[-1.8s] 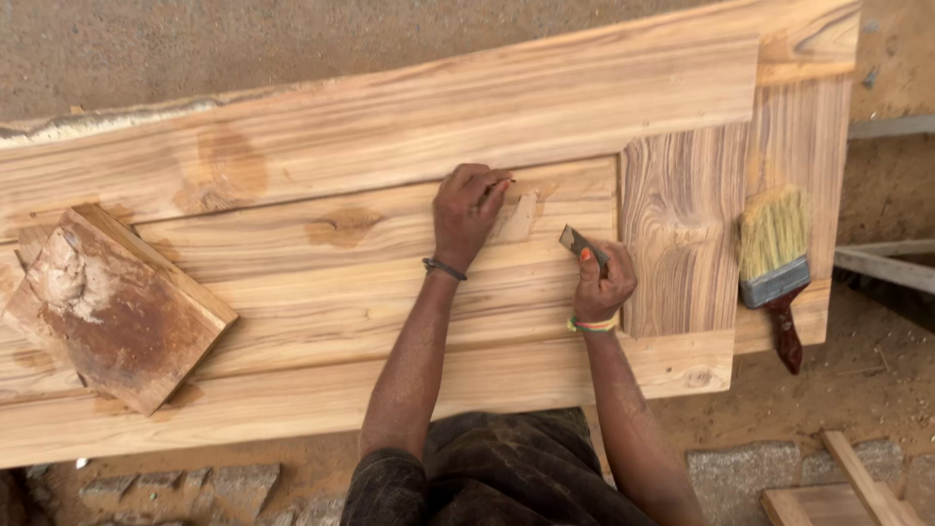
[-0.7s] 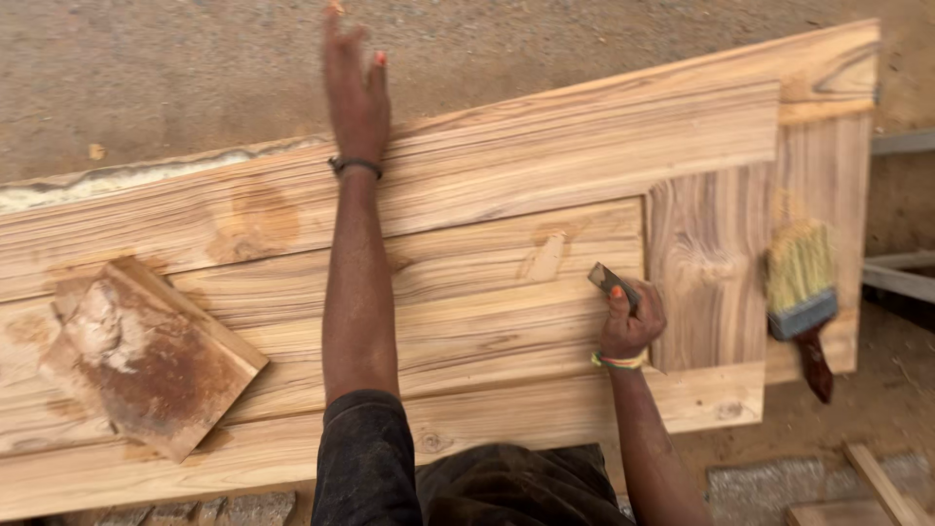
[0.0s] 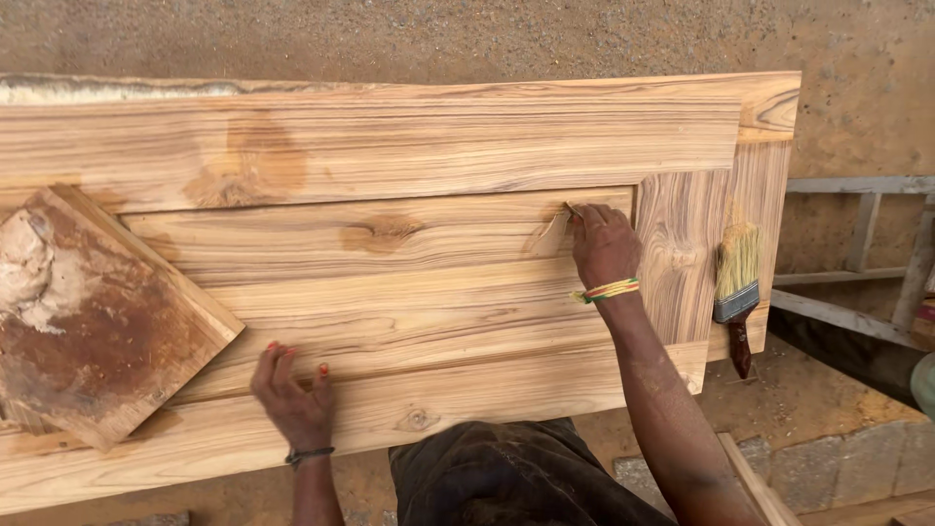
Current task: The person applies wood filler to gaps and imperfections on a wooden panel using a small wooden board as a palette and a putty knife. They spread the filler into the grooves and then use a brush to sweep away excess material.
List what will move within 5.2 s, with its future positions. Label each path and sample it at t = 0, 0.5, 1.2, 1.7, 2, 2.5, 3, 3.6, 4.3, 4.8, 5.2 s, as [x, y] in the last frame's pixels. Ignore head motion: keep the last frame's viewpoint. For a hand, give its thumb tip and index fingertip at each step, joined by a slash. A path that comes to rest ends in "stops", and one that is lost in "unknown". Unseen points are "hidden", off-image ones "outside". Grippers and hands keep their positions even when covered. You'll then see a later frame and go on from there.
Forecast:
small metal putty knife: [571, 212] [528, 218] [539, 184] [573, 178] [543, 185] [527, 247] [614, 219] [548, 294] [540, 253] [562, 242] [548, 304]
left hand: [322, 363]/[290, 350] [290, 338]/[267, 325] [291, 339]/[272, 323] [282, 337]/[262, 323] [282, 337]/[265, 322] [281, 333]/[262, 318] [292, 334]/[268, 322] [299, 327]/[276, 321] [307, 320]/[283, 314] stops
right hand: [579, 221]/[582, 209] [540, 225]/[538, 216] [549, 189]/[545, 180] [572, 174]/[568, 179] [547, 188]/[546, 185] [527, 252]/[520, 241] [619, 218]/[607, 207] [550, 312]/[542, 295] [542, 256]/[544, 249] [568, 244]/[558, 241] [559, 309]/[548, 299]

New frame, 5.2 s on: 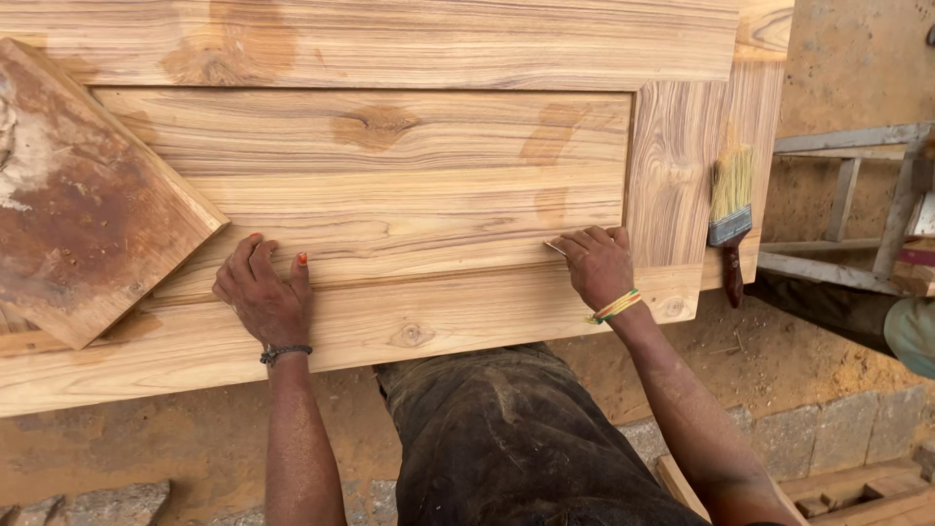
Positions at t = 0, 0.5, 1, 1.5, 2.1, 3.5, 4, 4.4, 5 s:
small metal putty knife: [557, 247] [579, 241] [565, 229] [574, 216] [594, 258] [575, 226] [518, 212] [659, 228] [642, 241]
left hand: [306, 251]/[275, 248] [309, 248]/[281, 247] [322, 249]/[294, 243] [325, 248]/[295, 246] [322, 247]/[289, 246] [295, 229]/[261, 221] [295, 231]/[268, 222] [259, 229]/[242, 208] [430, 260]/[412, 238]
right hand: [567, 251]/[556, 242] [592, 253]/[573, 241] [583, 232]/[560, 227] [587, 211]/[572, 208] [605, 260]/[591, 252] [579, 235]/[577, 224] [518, 212]/[523, 211] [661, 221]/[662, 218] [640, 241]/[645, 230]

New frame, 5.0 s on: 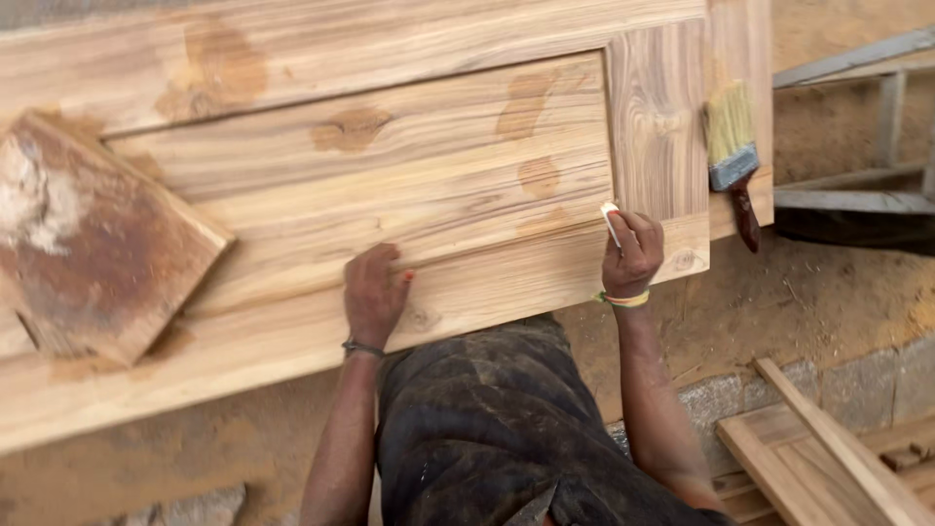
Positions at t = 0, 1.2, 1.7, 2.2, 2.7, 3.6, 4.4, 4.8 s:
small metal putty knife: [612, 221] [572, 223] [528, 225] [592, 209] [553, 208] [477, 201] [553, 218] [549, 210]
left hand: [413, 270]/[394, 252] [444, 276]/[419, 263] [423, 275]/[399, 263] [416, 272]/[394, 255] [402, 271]/[382, 251] [413, 293]/[401, 271] [387, 296]/[376, 266] [389, 295]/[379, 267]
right hand: [611, 221]/[612, 210] [579, 222]/[565, 222] [538, 223]/[525, 230] [597, 202]/[580, 200] [550, 207]/[553, 199] [479, 201]/[479, 193] [551, 214]/[558, 213] [543, 208]/[546, 206]

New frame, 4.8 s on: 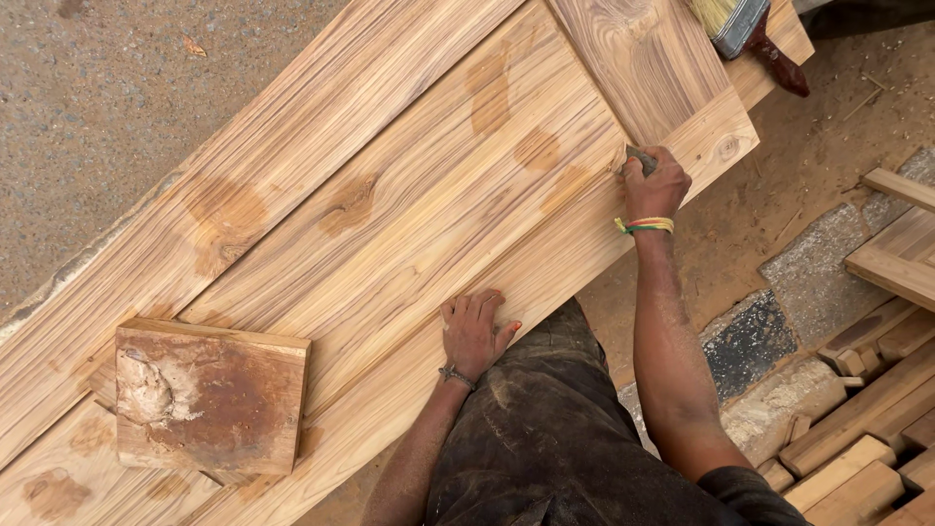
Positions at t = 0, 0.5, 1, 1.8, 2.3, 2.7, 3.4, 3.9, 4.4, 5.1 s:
small metal putty knife: [640, 159] [647, 172] [560, 196] [597, 189] [623, 161] [590, 189] [574, 137] [534, 185] [601, 121] [537, 205]
right hand: [632, 161]/[635, 157] [641, 168]/[645, 161] [554, 206]/[553, 192] [602, 192]/[601, 184] [625, 164]/[633, 156] [588, 196]/[592, 181] [579, 145]/[578, 138] [535, 189]/[536, 180] [603, 125]/[601, 125] [544, 203]/[540, 200]

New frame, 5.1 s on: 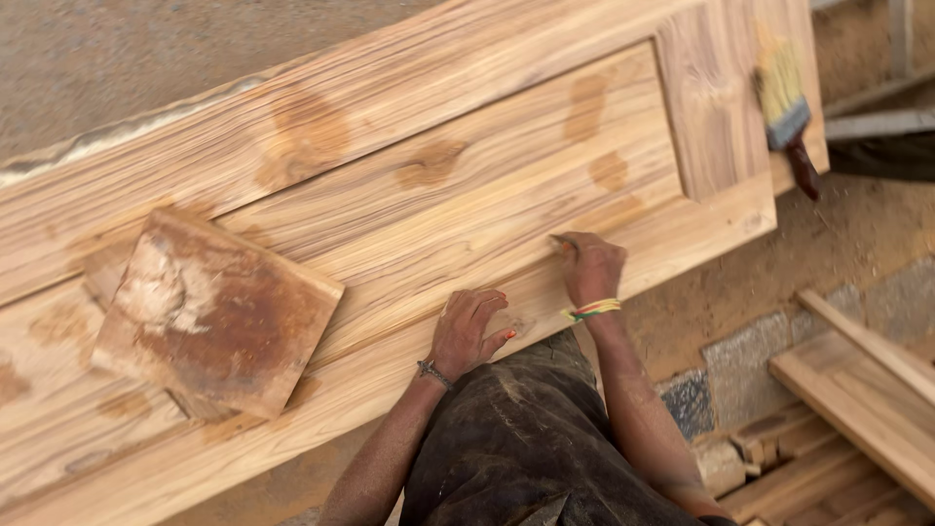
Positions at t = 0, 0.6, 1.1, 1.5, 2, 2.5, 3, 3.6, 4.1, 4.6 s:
small metal putty knife: [562, 241] [496, 238] [296, 239] [154, 291] [153, 298] [365, 252] [546, 213] [784, 253] [873, 199] [766, 129]
paintbrush with dark red handle: [787, 123] [787, 123] [787, 123] [787, 123] [787, 123] [787, 123] [787, 123] [738, 160] [850, 92] [490, 267]
left hand: [515, 333]/[502, 305] [162, 358]/[144, 348] [189, 364]/[162, 349] [176, 378]/[157, 352] [148, 410]/[123, 388] [134, 397]/[105, 386] [315, 353]/[279, 350] [734, 228]/[767, 179] [913, 127]/[919, 121] [518, 215]/[516, 208]
right hand: [571, 242]/[566, 238] [500, 236]/[498, 226] [301, 244]/[294, 233] [177, 288]/[144, 295] [180, 297]/[156, 301] [225, 292]/[218, 292] [557, 219]/[551, 209] [795, 253]/[794, 247] [884, 197]/[875, 195] [771, 126]/[766, 115]

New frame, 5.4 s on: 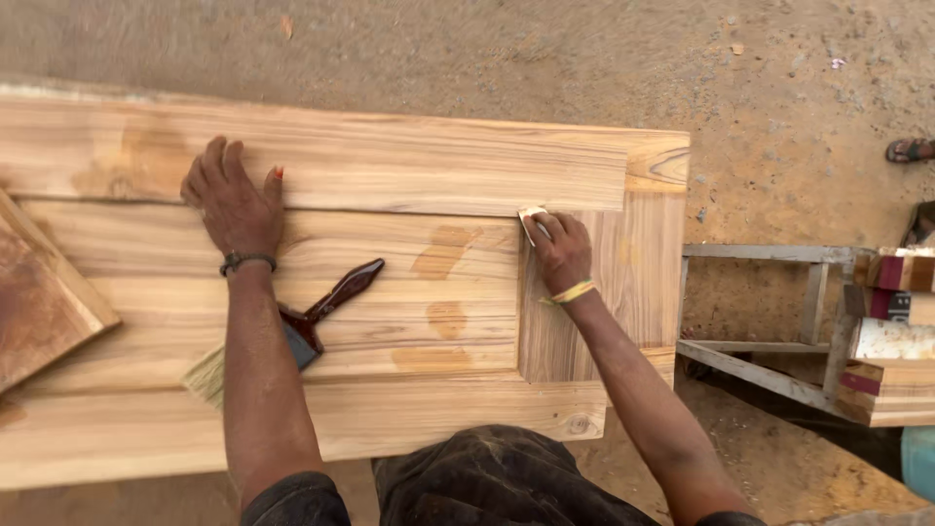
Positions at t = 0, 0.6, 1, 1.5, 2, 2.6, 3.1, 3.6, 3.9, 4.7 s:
small metal putty knife: [532, 221] [532, 215] [544, 208] [568, 198] [585, 204] [602, 197] [608, 204] [514, 184] [510, 206] [622, 218]
left hand: [282, 168]/[239, 148] [294, 170]/[263, 168] [282, 172]/[256, 171] [282, 177]/[256, 175] [282, 172]/[254, 176] [273, 185]/[242, 185] [280, 169]/[247, 171] [281, 165]/[253, 165] [279, 173]/[255, 171] [291, 191]/[263, 178]
right hand: [545, 229]/[534, 214] [547, 228]/[533, 215] [551, 220]/[539, 203] [581, 201]/[571, 196] [595, 207]/[583, 198] [603, 207]/[595, 196] [619, 206]/[603, 193] [526, 186]/[508, 176] [527, 212]/[504, 208] [630, 232]/[616, 232]

